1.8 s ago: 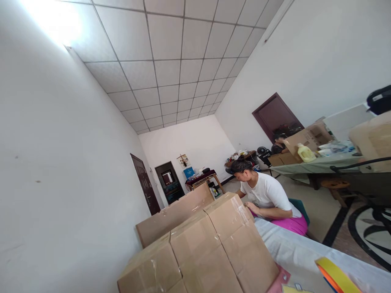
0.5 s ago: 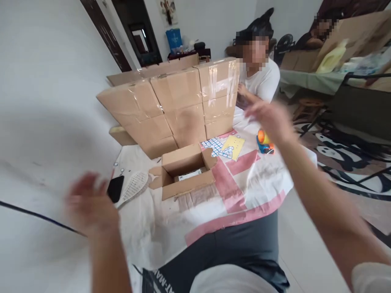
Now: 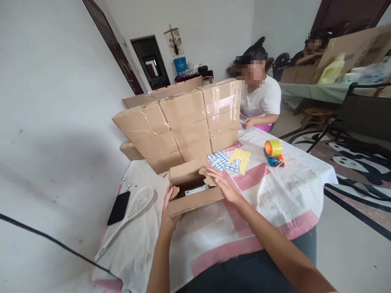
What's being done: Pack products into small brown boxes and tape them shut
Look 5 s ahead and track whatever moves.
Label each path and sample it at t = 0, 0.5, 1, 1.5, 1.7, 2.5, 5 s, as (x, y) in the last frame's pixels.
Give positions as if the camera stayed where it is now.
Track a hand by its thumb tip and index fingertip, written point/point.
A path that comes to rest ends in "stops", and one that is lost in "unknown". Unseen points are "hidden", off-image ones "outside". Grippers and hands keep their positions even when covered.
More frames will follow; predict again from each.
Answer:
small brown cardboard box: (193, 191) (205, 188) (206, 190) (208, 191) (209, 191) (208, 184) (200, 182)
blue and orange tape dispenser with yellow roll: (274, 153) (274, 153) (274, 153) (274, 153) (274, 153) (274, 155) (263, 170)
left hand: (184, 206)/(172, 188) (184, 199)/(184, 189) (187, 197)/(179, 187) (188, 197)/(177, 185) (186, 195)/(184, 184) (214, 190)/(210, 177) (265, 189)/(265, 196)
right hand: (215, 179)/(206, 175) (236, 175)/(215, 178) (227, 177)/(221, 164) (229, 180)/(222, 169) (229, 174)/(223, 174) (272, 155)/(279, 152) (274, 156)/(268, 164)

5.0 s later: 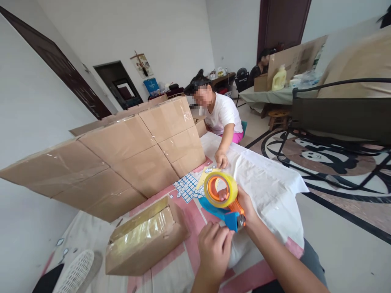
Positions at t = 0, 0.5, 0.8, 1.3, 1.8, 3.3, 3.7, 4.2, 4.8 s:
blue and orange tape dispenser with yellow roll: (222, 199) (237, 203) (221, 230) (216, 231) hidden (239, 187) stops
strip of clear tape: hidden (200, 214) (201, 190) (195, 195) (195, 206) (186, 240) (188, 238) (183, 231) (146, 239)
left hand: (227, 229)/(229, 237) (201, 221)/(198, 209) (199, 195)/(196, 186) (196, 197)/(182, 185) (202, 218)/(202, 210) (189, 246)/(185, 227) (184, 249)/(187, 244) (140, 252)/(140, 240) (156, 243)/(146, 225)
right hand: (230, 180)/(226, 192) (247, 183)/(239, 204) unknown

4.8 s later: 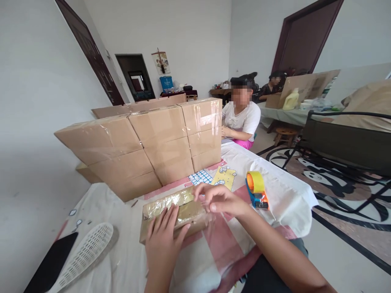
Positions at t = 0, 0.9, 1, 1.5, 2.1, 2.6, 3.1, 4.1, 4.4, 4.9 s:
strip of clear tape: (206, 208) (185, 196) (185, 196) hidden hidden hidden hidden hidden hidden hidden
left hand: (186, 223)/(178, 206) (181, 225)/(184, 210) stops
right hand: (209, 210)/(209, 212) (182, 200)/(183, 199) (182, 201)/(184, 199) (203, 175)/(204, 169) (220, 191)/(218, 185) (221, 184)/(221, 187) (226, 181)/(224, 183) (224, 189)/(223, 192) (225, 190)/(222, 189) (228, 195)/(221, 192)

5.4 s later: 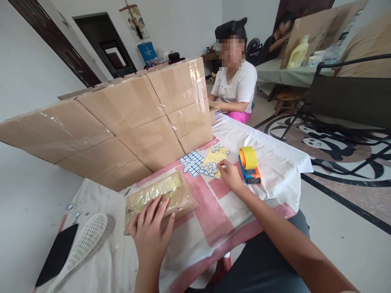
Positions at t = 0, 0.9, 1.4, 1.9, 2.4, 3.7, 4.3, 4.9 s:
small brown cardboard box: (161, 203) (162, 200) (161, 202) (161, 199) (162, 199) (164, 198) (166, 196) (166, 195)
small white and blue label sticker: hidden hidden (215, 170) (204, 175) (191, 188) (190, 191) (191, 189) (191, 188)
right hand: (218, 166)/(217, 169) (215, 173)/(214, 175) (217, 170)/(215, 171) (203, 176)/(202, 178) (194, 191)/(190, 191) (197, 204)/(188, 197) (193, 190)/(189, 188) (193, 187)/(192, 188)

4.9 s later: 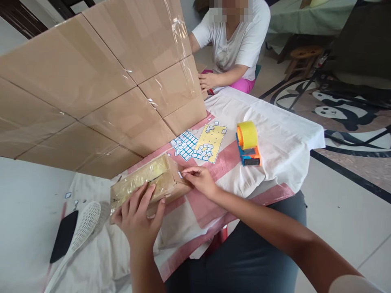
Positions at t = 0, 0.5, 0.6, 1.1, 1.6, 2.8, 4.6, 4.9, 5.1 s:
small brown cardboard box: (149, 186) (150, 185) (149, 186) (151, 186) (152, 186) (227, 90) hidden (228, 90) (228, 90)
small brown cardboard box: hidden hidden hidden hidden hidden hidden (34, 154) outside (13, 216)
small white and blue label sticker: (180, 174) (181, 174) (181, 174) (181, 175) (219, 103) stops
left hand: (162, 197)/(153, 185) (162, 197)/(153, 185) (161, 198)/(153, 185) (162, 198)/(154, 185) (159, 201)/(154, 189) (167, 221)/(168, 208) unknown
right hand: (182, 174)/(181, 174) (182, 176)/(181, 176) (182, 176)/(181, 175) (180, 177)/(177, 175) (185, 206)/(174, 161) (224, 95)/(248, 74) (46, 165)/(51, 156) (44, 195)/(37, 186) (60, 205)/(50, 201)

